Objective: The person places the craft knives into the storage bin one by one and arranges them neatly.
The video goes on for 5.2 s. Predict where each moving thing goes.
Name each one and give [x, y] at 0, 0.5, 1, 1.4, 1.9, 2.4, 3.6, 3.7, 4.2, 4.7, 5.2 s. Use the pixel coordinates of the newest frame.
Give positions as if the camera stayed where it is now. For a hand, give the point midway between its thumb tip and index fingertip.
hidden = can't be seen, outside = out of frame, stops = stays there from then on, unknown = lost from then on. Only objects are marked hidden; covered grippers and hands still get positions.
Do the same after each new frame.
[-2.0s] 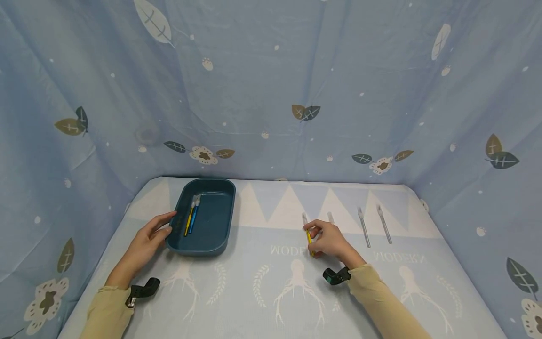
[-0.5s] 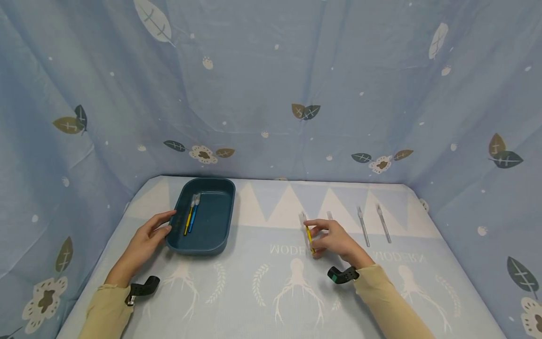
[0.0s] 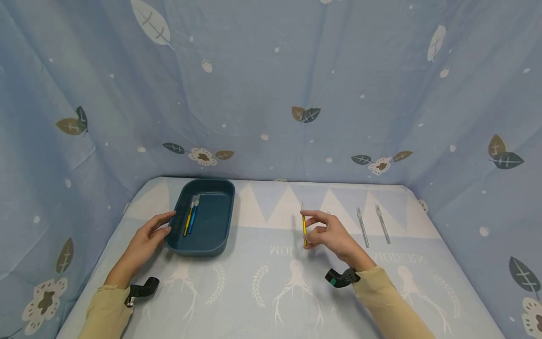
gold craft knife with clear cap: [304, 227] [293, 220] [273, 210] [255, 204] [233, 201] [218, 200] [199, 203] [199, 205] [195, 213] [193, 216] [192, 217]
right hand: [300, 225] [288, 218] [268, 210] [250, 204] [226, 201] [210, 200] [192, 205] [193, 207] [191, 214] stops

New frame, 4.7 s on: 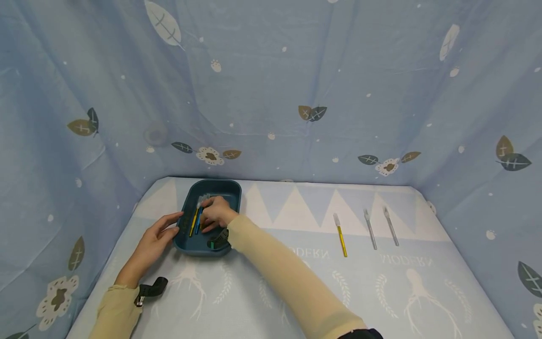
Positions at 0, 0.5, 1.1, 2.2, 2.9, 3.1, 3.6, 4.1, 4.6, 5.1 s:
right hand: [197, 215] [197, 215] [191, 209] [188, 205] [211, 207] [224, 204] [249, 198] [268, 194] [294, 194] [319, 194]

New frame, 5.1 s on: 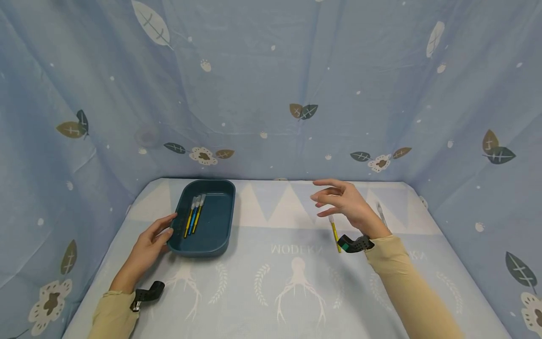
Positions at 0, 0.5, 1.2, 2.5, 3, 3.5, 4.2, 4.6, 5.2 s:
gold craft knife with clear cap: [335, 233] [335, 233] [335, 233] [340, 232] [341, 231] [340, 233] [328, 232] [321, 229] [302, 218]
right hand: [312, 191] [332, 204] [332, 224] [329, 232] [330, 232] [331, 232] [321, 229] [309, 225] [287, 215]

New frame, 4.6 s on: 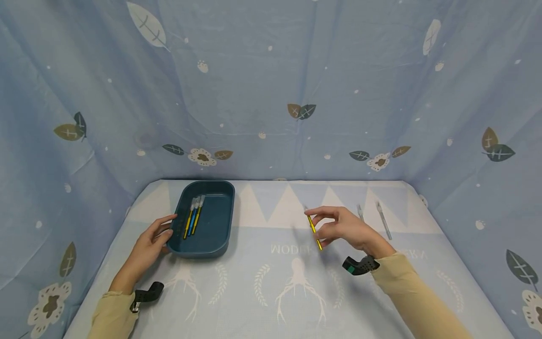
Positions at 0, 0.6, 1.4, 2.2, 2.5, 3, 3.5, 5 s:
gold craft knife with clear cap: [313, 229] [291, 217] [251, 206] [225, 198] [217, 197] [207, 201] [204, 207] [199, 216]
right hand: [308, 225] [286, 215] [246, 205] [219, 196] [210, 196] [200, 199] [198, 206] [197, 212]

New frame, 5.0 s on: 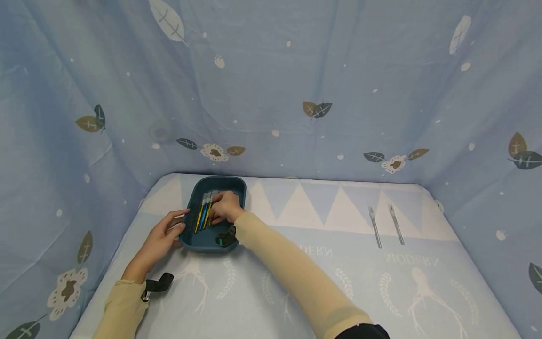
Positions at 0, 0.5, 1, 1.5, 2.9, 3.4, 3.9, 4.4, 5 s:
right hand: [208, 208] [206, 204] [197, 198] [197, 193] [267, 206] [305, 197] [334, 194] [359, 201] [373, 210]

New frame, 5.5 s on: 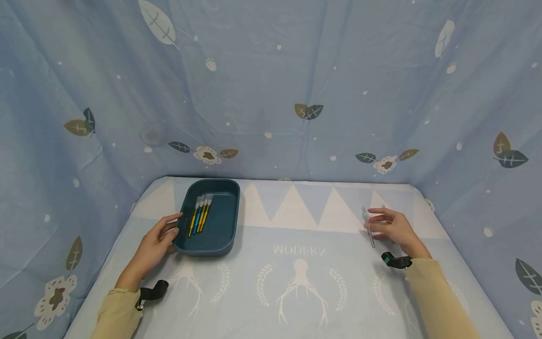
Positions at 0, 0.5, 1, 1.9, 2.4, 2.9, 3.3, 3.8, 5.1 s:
silver craft knife with clear cap: [368, 227] [368, 227] [370, 227] [366, 230] [364, 233] [350, 234] [320, 234] [299, 226] [248, 199]
right hand: [365, 219] [361, 224] [362, 226] [363, 227] [360, 230] [347, 225] [329, 222] [307, 215] [243, 195]

